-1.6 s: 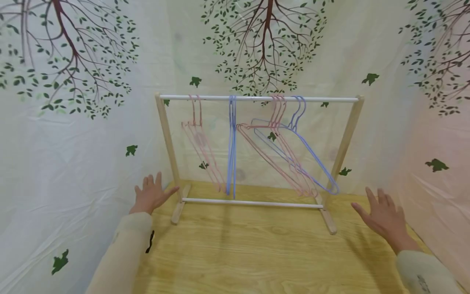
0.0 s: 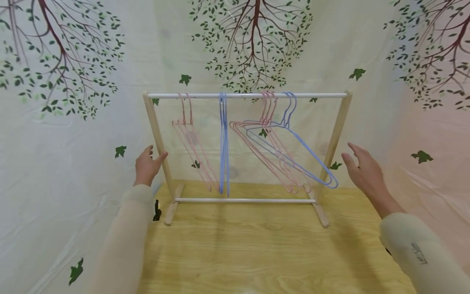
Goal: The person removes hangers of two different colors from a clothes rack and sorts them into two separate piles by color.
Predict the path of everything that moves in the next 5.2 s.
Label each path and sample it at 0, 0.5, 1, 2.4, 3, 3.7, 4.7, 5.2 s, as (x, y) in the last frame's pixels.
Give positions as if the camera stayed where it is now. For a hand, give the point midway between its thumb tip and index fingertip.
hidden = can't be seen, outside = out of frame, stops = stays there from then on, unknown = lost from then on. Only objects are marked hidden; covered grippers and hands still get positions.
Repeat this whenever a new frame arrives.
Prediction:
blue wire hanger: (295, 152) (295, 152) (295, 152) (295, 152) (309, 151) (335, 172) (377, 151) (397, 157)
right hand: (347, 147) (325, 143) (312, 146) (305, 150) (322, 152) (350, 182) (401, 177) (420, 182)

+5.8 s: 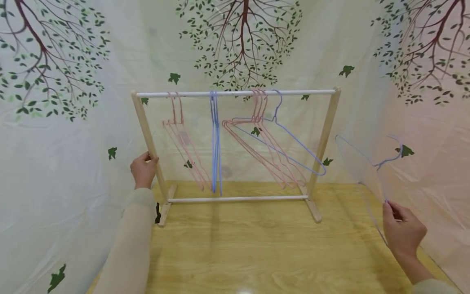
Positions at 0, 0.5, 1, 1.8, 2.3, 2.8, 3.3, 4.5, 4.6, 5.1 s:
blue wire hanger: (369, 185) (357, 205) (348, 217) (355, 229) stops
blue wire hanger: (277, 143) (277, 143) (277, 143) (277, 143) (277, 143) (277, 143) (277, 146) (301, 153) (303, 155) (311, 163)
right hand: (389, 202) (370, 214) (363, 223) (370, 215) (327, 153) (292, 139) (292, 141) (317, 153) (321, 157) (333, 172)

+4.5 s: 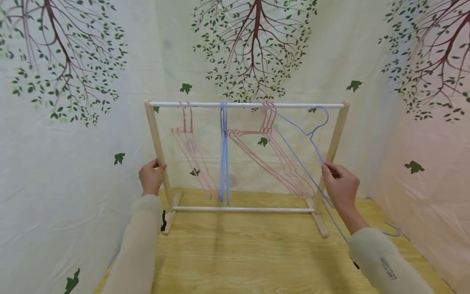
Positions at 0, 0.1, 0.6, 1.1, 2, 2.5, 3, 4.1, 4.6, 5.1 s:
blue wire hanger: (308, 163) (310, 166) (319, 174) (333, 179) (384, 157) (398, 165) (387, 193) (355, 234) (360, 237) (364, 241)
right hand: (325, 164) (329, 168) (341, 184) (357, 193) (408, 184) (423, 189) (410, 210) (372, 241) (381, 244) (380, 234)

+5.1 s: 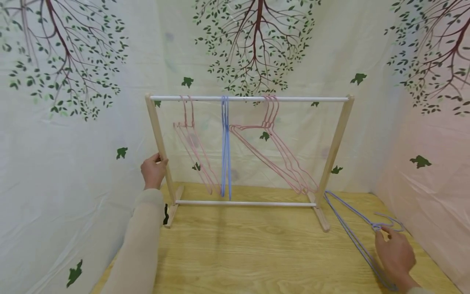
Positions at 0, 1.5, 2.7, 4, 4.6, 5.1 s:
blue wire hanger: (365, 236) (368, 222) stops
pink wire hanger: (277, 154) (277, 154) (280, 150) (321, 157) (326, 192) (321, 222)
right hand: (382, 229) (307, 146) (293, 145) (340, 165) (347, 198) (342, 224)

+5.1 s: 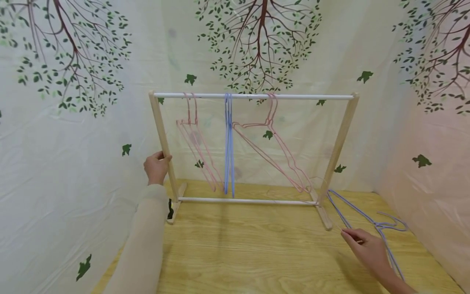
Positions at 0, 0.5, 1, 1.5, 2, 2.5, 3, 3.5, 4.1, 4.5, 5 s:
pink wire hanger: (320, 229) (311, 243) (300, 245) (296, 244) stops
pink wire hanger: (275, 152) (275, 152) (275, 152) (275, 152) (275, 152) (275, 152) (275, 152) (275, 152) (280, 150) (291, 141) (316, 147)
right hand: (342, 232) (331, 238) (322, 245) (322, 234) (321, 207) (322, 172) (303, 146) (287, 148) (293, 147) (307, 141) (339, 154)

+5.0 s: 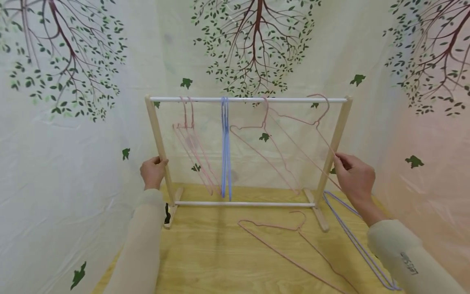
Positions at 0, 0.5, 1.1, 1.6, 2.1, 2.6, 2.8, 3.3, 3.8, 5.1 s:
pink wire hanger: (312, 149) (322, 178) (322, 210) (312, 237) (298, 240) (293, 241) stops
right hand: (335, 156) (346, 185) (345, 216) (333, 238) (320, 244) (315, 243) (315, 243) (314, 223) (317, 186) (282, 150)

